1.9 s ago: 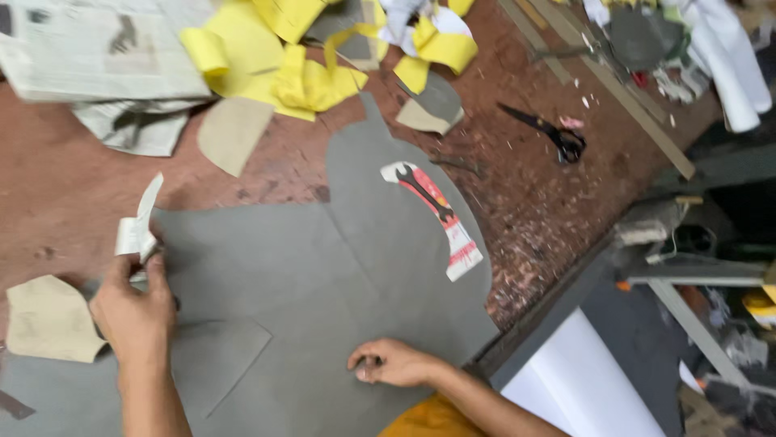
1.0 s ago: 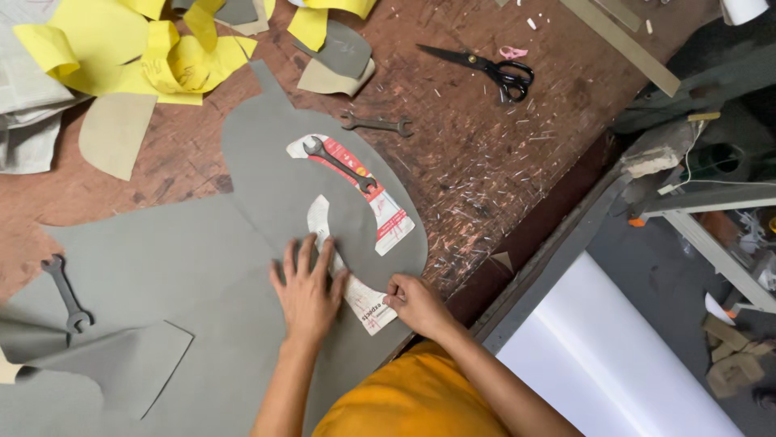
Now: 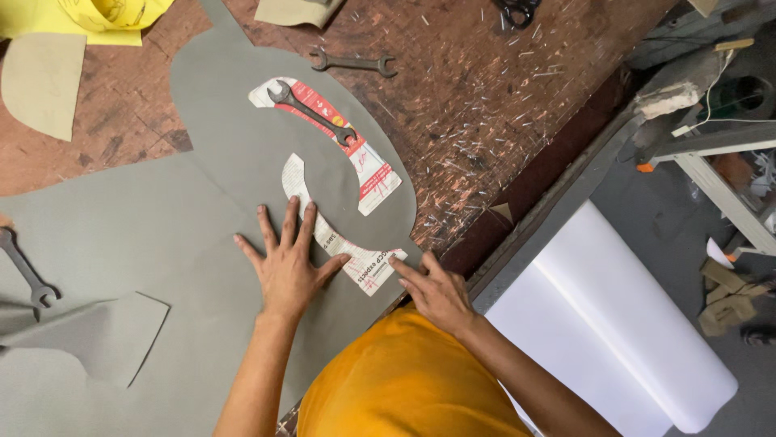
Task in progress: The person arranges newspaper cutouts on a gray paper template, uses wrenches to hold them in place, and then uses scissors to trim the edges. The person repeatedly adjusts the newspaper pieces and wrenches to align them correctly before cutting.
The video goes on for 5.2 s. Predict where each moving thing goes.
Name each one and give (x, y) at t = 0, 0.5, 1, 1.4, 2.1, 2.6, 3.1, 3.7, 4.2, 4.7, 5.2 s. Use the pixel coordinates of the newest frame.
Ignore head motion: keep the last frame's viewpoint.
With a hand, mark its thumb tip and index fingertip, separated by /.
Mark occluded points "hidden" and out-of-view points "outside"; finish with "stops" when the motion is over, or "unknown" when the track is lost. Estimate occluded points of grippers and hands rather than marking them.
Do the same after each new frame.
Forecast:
left hand: (350, 259)/(311, 206) (354, 268)/(314, 200) (358, 267)/(315, 200) (363, 267)/(318, 200) (350, 252)/(309, 192) (356, 262)/(310, 191) (356, 262)/(309, 190) (356, 262)/(310, 190) (345, 250)/(309, 178) stops
right hand: (403, 283)/(391, 260) (397, 285)/(390, 261) (419, 259)/(417, 238) (400, 265)/(411, 239) (401, 267)/(414, 243) (417, 246)/(425, 232) (401, 266)/(412, 243) (403, 266)/(416, 247) (403, 266)/(415, 245) (424, 230)/(427, 223) (427, 224)/(428, 223)

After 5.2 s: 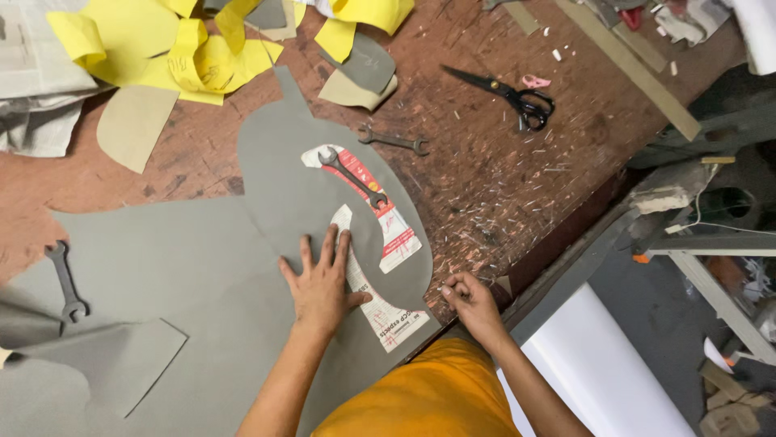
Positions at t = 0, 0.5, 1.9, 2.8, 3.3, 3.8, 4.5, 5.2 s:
dark open-ended wrench: (393, 141) (393, 141) (366, 291) stops
curled yellow pattern strip: (209, 61) (209, 61) (209, 61) (209, 61) (209, 61) (209, 61) (209, 61) (183, 51)
left hand: (367, 303)/(344, 232) (365, 303)/(341, 232) (358, 314)/(330, 230) (366, 335)/(340, 296) (379, 338)/(342, 287) (373, 330)/(336, 287) (341, 258)/(326, 221) (198, 88)/(131, 59)
right hand: (444, 288)/(445, 288) (450, 205)/(446, 197) (376, 309)/(371, 292) (436, 302)/(436, 297) (411, 319)/(423, 305) (432, 302)/(436, 297) (442, 296)/(445, 293) (434, 180)/(437, 163)

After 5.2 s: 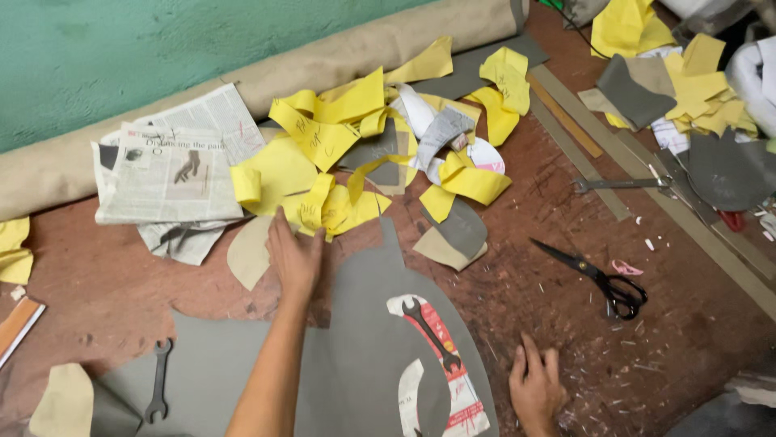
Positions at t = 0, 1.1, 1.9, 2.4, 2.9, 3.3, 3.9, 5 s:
long curved newspaper cutout: (416, 113) (416, 113) (416, 113) (416, 113) (416, 113) (416, 113) (446, 92) outside
curled yellow pattern strip: (325, 209) (167, 284) stops
wide yellow pattern piece: (274, 174) (281, 180) (204, 173) (212, 177) stops
folded curved yellow pattern strip: (467, 185) (467, 185) (467, 185) (467, 185) (448, 179) (390, 195) (372, 229) (372, 229)
newspaper strip with pink and blue print: (455, 143) (455, 143) (455, 143) (455, 143) (392, 160) (376, 187) (355, 212) (355, 212)
left hand: (325, 232)/(283, 205) (263, 197)/(220, 164) (250, 195)/(227, 157) (419, 176)/(401, 138) (352, 136)/(361, 123) (381, 140)/(406, 100) (463, 80)/(457, 72) outside
right hand: (518, 350)/(524, 331) (524, 349)/(529, 333) (526, 356)/(531, 344) (521, 361)/(527, 347) (518, 370)/(522, 355) (516, 366)/(518, 352) (514, 361)/(520, 345) outside

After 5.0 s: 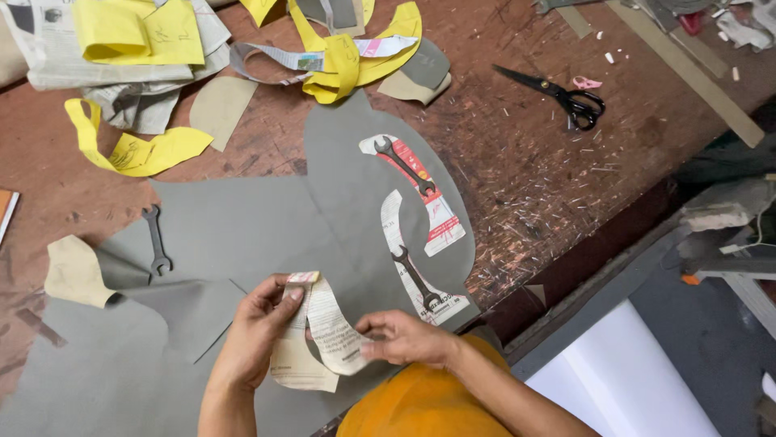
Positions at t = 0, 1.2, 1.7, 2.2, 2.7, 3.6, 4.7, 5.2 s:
long curved newspaper cutout: (325, 313) (325, 265) (336, 270) (336, 274) (339, 276) (320, 295) (357, 303) (352, 281)
left hand: (299, 292)/(309, 284) (330, 287)/(316, 281) (354, 308)/(330, 262) (363, 302)/(333, 256) (345, 276)/(315, 217) (317, 306)/(338, 287) (340, 289)/(313, 258) (297, 336)/(279, 322)
right hand: (369, 349)/(359, 341) (389, 301)/(391, 271) (437, 318)/(440, 294) (402, 347)/(394, 327) (403, 348)/(396, 328) (417, 328)/(412, 310) (368, 331)/(374, 324) (403, 249)/(395, 246)

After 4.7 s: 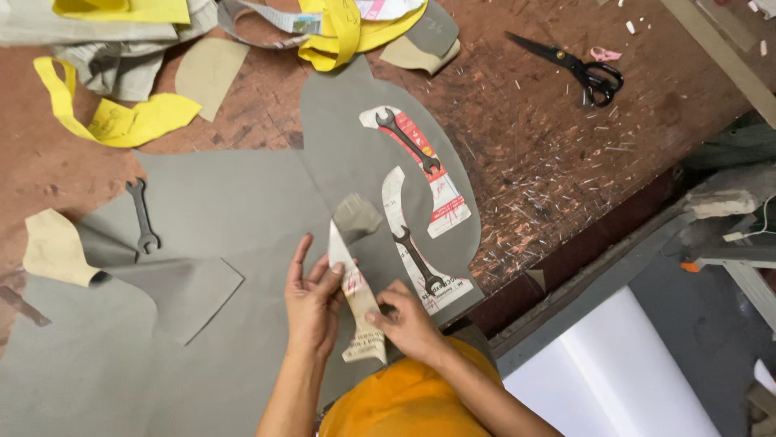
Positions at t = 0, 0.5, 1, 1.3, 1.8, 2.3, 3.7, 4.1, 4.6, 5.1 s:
long curved newspaper cutout: (355, 285) (349, 263) (337, 238) (347, 235) (350, 239) stops
left hand: (338, 270)/(309, 237) (293, 318)/(274, 304) (363, 299)/(346, 249) (373, 304)/(355, 258) (356, 245)/(340, 183) (354, 256)/(344, 186) (350, 229)/(355, 156) (360, 267)/(353, 204) (358, 245)/(346, 187) (345, 243)/(355, 166)
right hand: (367, 315)/(372, 307) (404, 230)/(396, 227) (332, 194)/(308, 179) (377, 292)/(368, 263) (379, 329)/(371, 292) (407, 339)/(397, 309) (386, 344)/(375, 308) (392, 344)/(380, 313) (381, 340)/(366, 306) (382, 340)/(369, 307)

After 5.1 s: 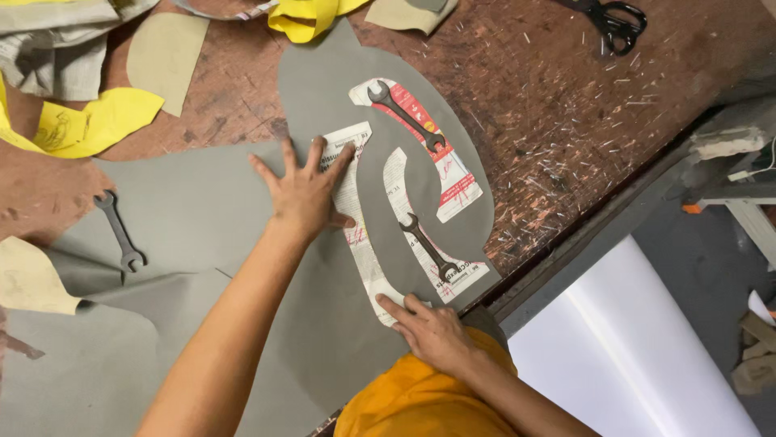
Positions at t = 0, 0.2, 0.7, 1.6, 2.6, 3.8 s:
left hand: (347, 233)/(349, 146) (349, 232)/(353, 141) (346, 233)/(353, 140) (346, 237)/(347, 145) (362, 234)/(351, 169) (356, 253)/(351, 163)
right hand: (398, 329)/(380, 297) (398, 330)/(380, 298) (426, 349)/(404, 322) (423, 337)/(409, 310) (404, 325)/(388, 295) (408, 335)/(390, 306)

